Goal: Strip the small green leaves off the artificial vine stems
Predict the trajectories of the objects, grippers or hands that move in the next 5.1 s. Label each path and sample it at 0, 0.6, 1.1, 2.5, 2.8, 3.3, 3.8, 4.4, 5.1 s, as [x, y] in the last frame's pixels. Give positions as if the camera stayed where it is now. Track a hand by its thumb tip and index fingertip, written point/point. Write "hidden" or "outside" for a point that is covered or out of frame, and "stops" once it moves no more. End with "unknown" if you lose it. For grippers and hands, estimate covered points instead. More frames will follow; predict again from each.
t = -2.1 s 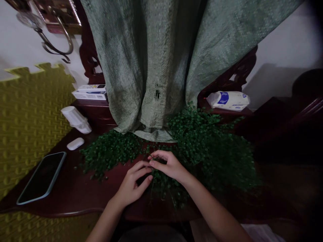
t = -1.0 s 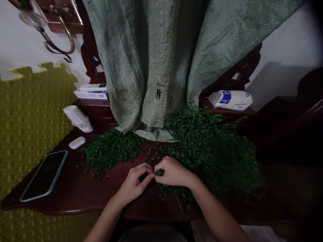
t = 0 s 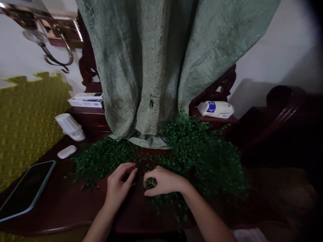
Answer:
artificial vine stem with small green leaves: [164, 198] [170, 183] [171, 186] [167, 188] [170, 185] [168, 185] [164, 186] [162, 186] [162, 189]
left hand: [135, 170]/[135, 167] [125, 169]/[129, 164] [139, 174]/[144, 180] unknown
right hand: [147, 196]/[146, 189] [157, 181]/[158, 175] [155, 181]/[156, 174] [151, 178]/[152, 174] [153, 161]/[158, 164] [155, 173]/[159, 177] [155, 174]/[158, 185] [155, 178]/[149, 172] [157, 175]/[149, 170]

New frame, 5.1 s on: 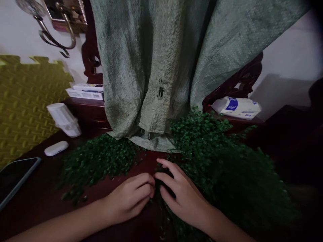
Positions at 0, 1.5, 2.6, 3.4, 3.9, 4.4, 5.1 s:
artificial vine stem with small green leaves: [171, 210] [170, 215] [169, 214] [169, 210] [168, 209] [164, 199] [162, 188]
left hand: [148, 191]/[152, 201] [149, 197]/[157, 207] [148, 202]/[161, 201] [138, 162]/[143, 164] [143, 154]/[141, 153] [143, 160]/[142, 157] [137, 164]/[137, 161]
right hand: [164, 187]/[153, 179] [162, 192]/[162, 196] [164, 186]/[163, 187] [163, 185]/[160, 188] [160, 187]/[158, 187] [144, 163]/[141, 161] [147, 156]/[145, 154]

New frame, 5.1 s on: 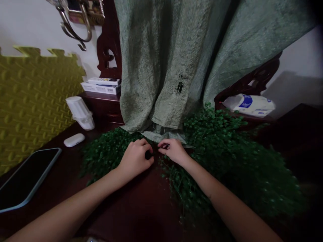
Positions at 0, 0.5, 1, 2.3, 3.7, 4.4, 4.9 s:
artificial vine stem with small green leaves: [177, 179] [179, 179] [180, 181] [181, 180] [182, 181] stops
left hand: [152, 156]/[152, 154] [151, 156]/[152, 156] [156, 148]/[156, 149] [154, 154]/[156, 154] [152, 156]/[150, 156] [150, 153]/[148, 155] [154, 148]/[153, 149]

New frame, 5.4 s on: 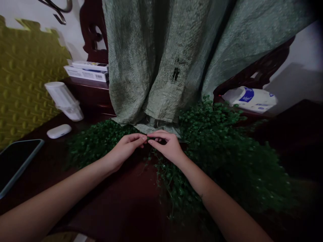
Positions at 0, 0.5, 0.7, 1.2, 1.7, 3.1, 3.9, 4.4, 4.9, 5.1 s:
left hand: [148, 137]/[150, 141] [145, 138]/[148, 138] [146, 138]/[148, 140] [143, 148]/[143, 145] [143, 145]/[144, 145] stops
right hand: [149, 141]/[146, 137] [151, 142]/[151, 140] [152, 143]/[152, 141] [156, 138]/[154, 137] [157, 138]/[153, 137] [153, 141]/[152, 141] [159, 138]/[151, 137] [158, 138]/[155, 138] [160, 134]/[156, 133] [158, 136]/[156, 135]

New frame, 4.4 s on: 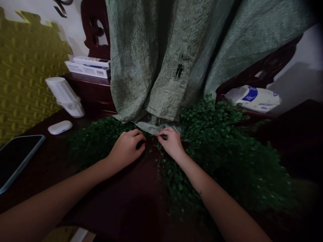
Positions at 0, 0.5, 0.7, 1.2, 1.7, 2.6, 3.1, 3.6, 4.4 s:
artificial vine stem with small green leaves: [176, 176] [176, 176] [176, 177] [176, 178] [176, 177] [175, 178] [172, 177] [169, 169] [168, 170]
left hand: [144, 143]/[146, 142] [144, 143]/[146, 142] [145, 144]/[147, 142] [145, 144]/[146, 143] [145, 144]/[146, 143] [158, 155]/[159, 148] [142, 156]/[149, 151] [154, 155]/[158, 151] [159, 158]/[155, 161]
right hand: [159, 136]/[156, 136] [161, 132]/[158, 131] [159, 134]/[157, 133] [154, 140]/[151, 135] [165, 134]/[160, 132] [164, 151]/[157, 150] [162, 160]/[157, 161] [165, 157]/[160, 147] [163, 157]/[161, 159]

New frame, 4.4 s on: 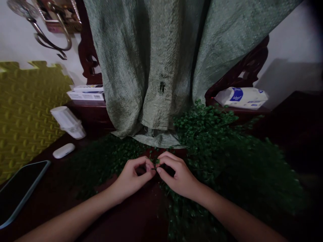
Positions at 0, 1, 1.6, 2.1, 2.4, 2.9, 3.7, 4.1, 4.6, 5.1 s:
artificial vine stem with small green leaves: [166, 182] [164, 190] [163, 192] [165, 180] [164, 180] [163, 181] [164, 187] stops
left hand: [156, 170]/[153, 174] [151, 181]/[147, 186] [148, 182]/[146, 186] [144, 160]/[148, 157] [147, 162]/[151, 152] [156, 166]/[155, 171] [154, 173]/[152, 178] [153, 178]/[151, 184] [152, 181]/[148, 186] [151, 174]/[151, 178]
right hand: [160, 169]/[157, 171] [155, 184]/[155, 185] [156, 183]/[155, 188] [163, 167]/[161, 169] [162, 168]/[160, 170] [160, 170]/[155, 158] [160, 174]/[155, 178] [158, 179]/[158, 187] [154, 183]/[157, 191] [162, 169]/[156, 173]

